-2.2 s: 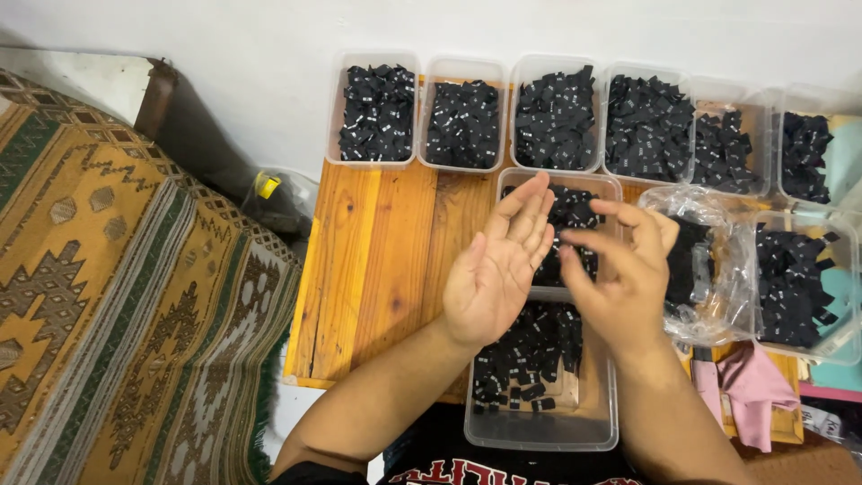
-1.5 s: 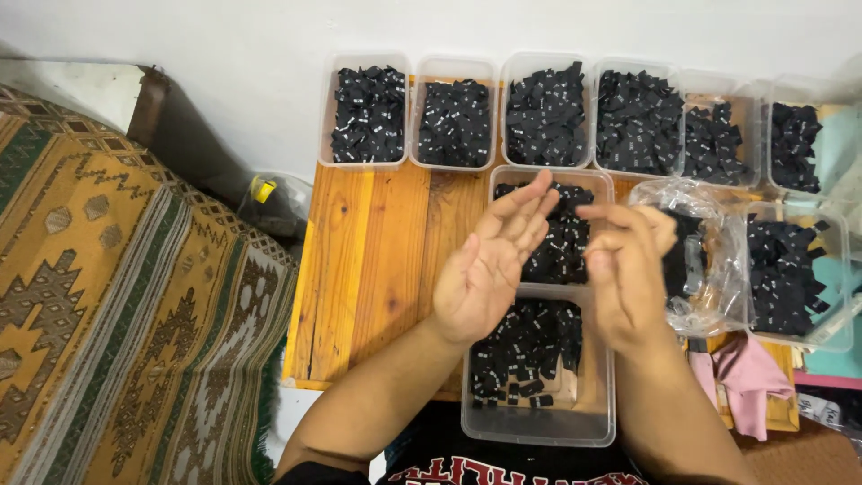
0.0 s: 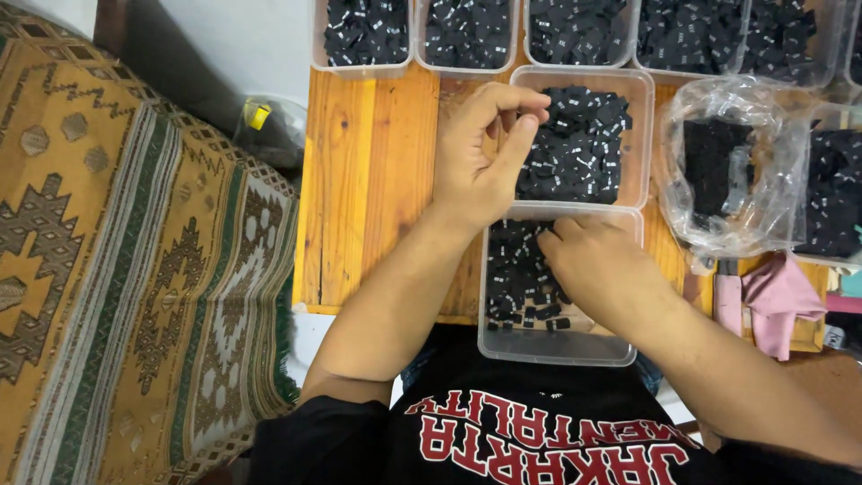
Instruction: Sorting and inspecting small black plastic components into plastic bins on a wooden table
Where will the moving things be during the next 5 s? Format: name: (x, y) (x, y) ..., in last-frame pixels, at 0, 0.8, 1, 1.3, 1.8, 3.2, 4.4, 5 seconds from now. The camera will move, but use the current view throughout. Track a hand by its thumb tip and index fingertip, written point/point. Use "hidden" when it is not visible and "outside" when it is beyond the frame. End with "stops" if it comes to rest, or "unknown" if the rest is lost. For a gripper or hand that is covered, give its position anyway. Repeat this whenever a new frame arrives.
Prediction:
handful of small black pieces: hidden (552, 235) (537, 227) (546, 229) (569, 232) (533, 146) (547, 171) (550, 173)
left hand: (530, 116)/(545, 104) (514, 177)/(578, 178) (517, 179)/(573, 184) (534, 193)/(587, 194) (555, 193)/(609, 202) (531, 143)/(552, 96) (547, 163)/(582, 121) (550, 168)/(581, 119)
right hand: (570, 258)/(559, 257) (551, 234)/(540, 214) (545, 226)/(536, 201) (583, 257)/(596, 251) (729, 468)/(665, 463) (583, 153)/(592, 135) (588, 129)/(583, 118) (589, 139)/(586, 133)

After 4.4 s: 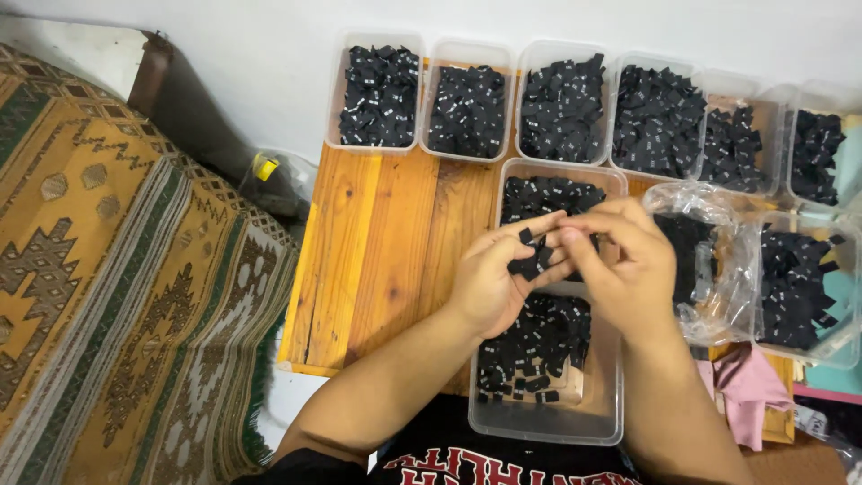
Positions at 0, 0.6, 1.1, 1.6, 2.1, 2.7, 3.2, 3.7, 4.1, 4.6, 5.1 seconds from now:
handful of small black pieces: (529, 259) (533, 260) (534, 265) (528, 262) (525, 263) (517, 253) (513, 252) (524, 261) (504, 254) (521, 258) (507, 254)
left hand: (530, 252)/(561, 217) (532, 257)/(560, 215) (526, 228)/(574, 225) (525, 238)/(563, 214) (520, 245)/(556, 210) (518, 244)/(534, 193) (519, 244)/(534, 191) (530, 256)/(543, 194) (504, 243)/(523, 182) (509, 248)/(532, 181) (479, 236)/(512, 175)
right hand: (566, 228)/(562, 218) (567, 235)/(564, 230) (555, 242)/(555, 215) (604, 213)/(603, 208) (554, 246)/(557, 249) (574, 230)/(572, 220) (567, 236)/(572, 238) (542, 247)/(543, 247) (575, 230)/(592, 238) (520, 259)/(534, 258) (559, 229)/(574, 229)

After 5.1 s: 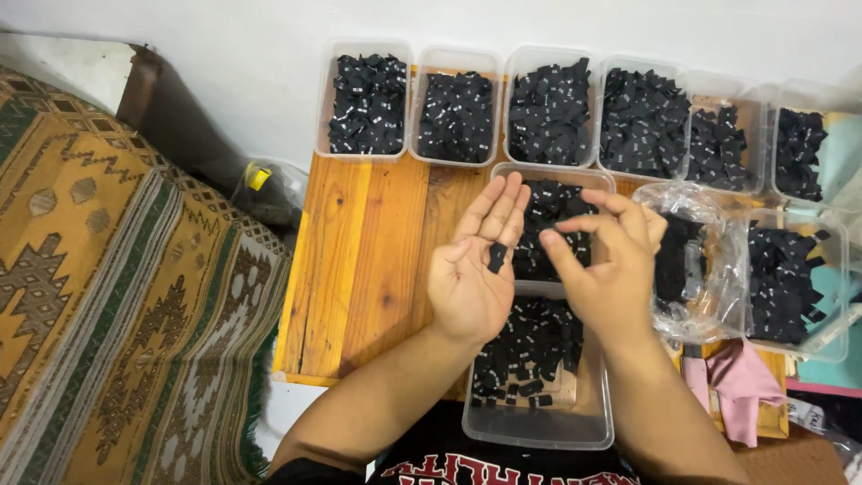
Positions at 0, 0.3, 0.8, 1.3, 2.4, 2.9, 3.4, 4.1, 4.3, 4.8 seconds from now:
left hand: (467, 241)/(499, 179) (481, 245)/(512, 182) (470, 239)/(500, 179) (472, 240)/(506, 179) (445, 204)/(464, 195) (463, 209)/(485, 201) (466, 207)/(487, 201) (506, 221)/(556, 229) (509, 219)/(540, 229) (501, 215)/(553, 214)
right hand: (547, 232)/(562, 231) (512, 256)/(526, 248) (540, 238)/(565, 224) (552, 231)/(554, 227) (510, 320)/(502, 297) (480, 343)/(485, 311) (491, 320)/(497, 320) (515, 262)/(513, 249) (516, 260)/(512, 239) (530, 253)/(531, 238)

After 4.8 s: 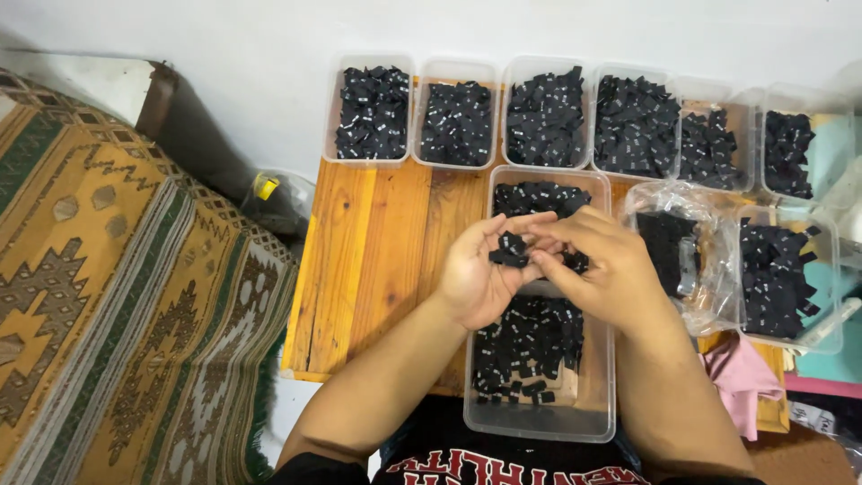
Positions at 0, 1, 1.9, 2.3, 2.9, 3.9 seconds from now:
left hand: (501, 215)/(551, 213) (485, 215)/(539, 198) (482, 216)/(541, 198) (500, 219)/(560, 216) (497, 219)/(551, 210) (490, 215)/(545, 205)
right hand: (529, 249)/(530, 235) (581, 220)/(589, 220) (571, 221)/(576, 223) (532, 245)/(537, 227) (538, 238)/(542, 234) (534, 256)/(526, 253)

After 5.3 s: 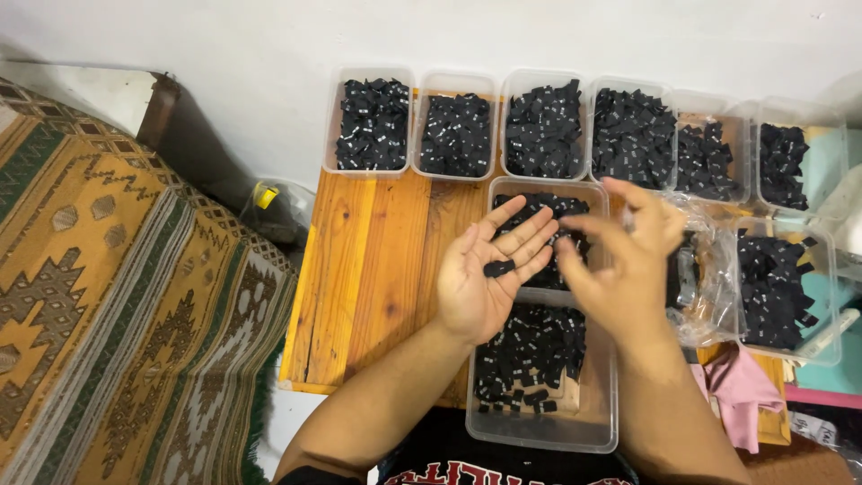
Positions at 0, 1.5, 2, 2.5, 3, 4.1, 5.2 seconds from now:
left hand: (470, 224)/(523, 199) (467, 226)/(528, 202) (471, 227)/(527, 198) (462, 231)/(510, 196) (468, 228)/(493, 223) (500, 239)/(566, 231) (525, 253)/(567, 262)
right hand: (568, 235)/(566, 224) (524, 273)/(530, 270) (521, 265)/(530, 249) (568, 232)/(565, 227) (540, 362)/(534, 307) (552, 353)/(529, 334) (541, 272)/(536, 242)

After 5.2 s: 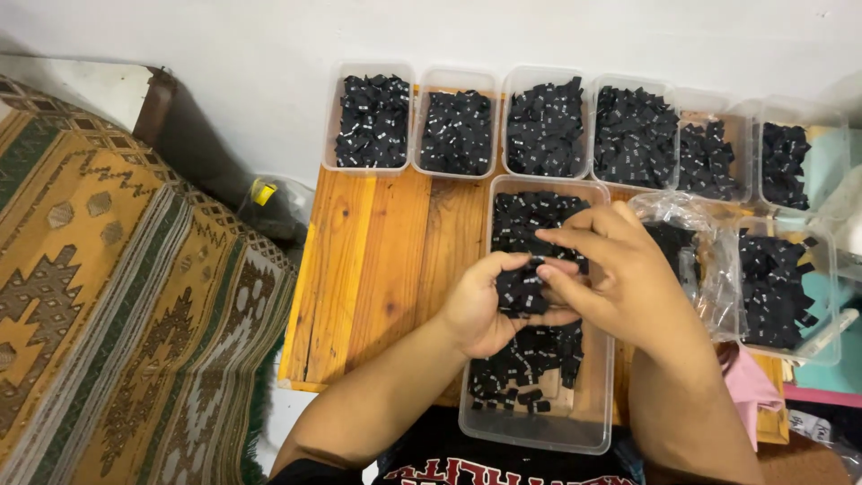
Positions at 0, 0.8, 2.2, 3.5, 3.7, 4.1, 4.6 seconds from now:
handful of small black pieces: (521, 288) (522, 286) (491, 263) (484, 253) (484, 254) (489, 258) (481, 252)
left hand: (529, 251)/(571, 260) (525, 254)/(579, 269) (482, 228)/(532, 220) (471, 220)/(518, 204) (470, 219)/(515, 202) (476, 223)/(523, 208) (468, 219)/(512, 201)
right hand: (545, 270)/(540, 240) (578, 237)/(573, 229) (510, 294)/(509, 296) (582, 233)/(574, 232) (558, 246)/(546, 239) (529, 277)/(517, 282) (568, 239)/(565, 236)

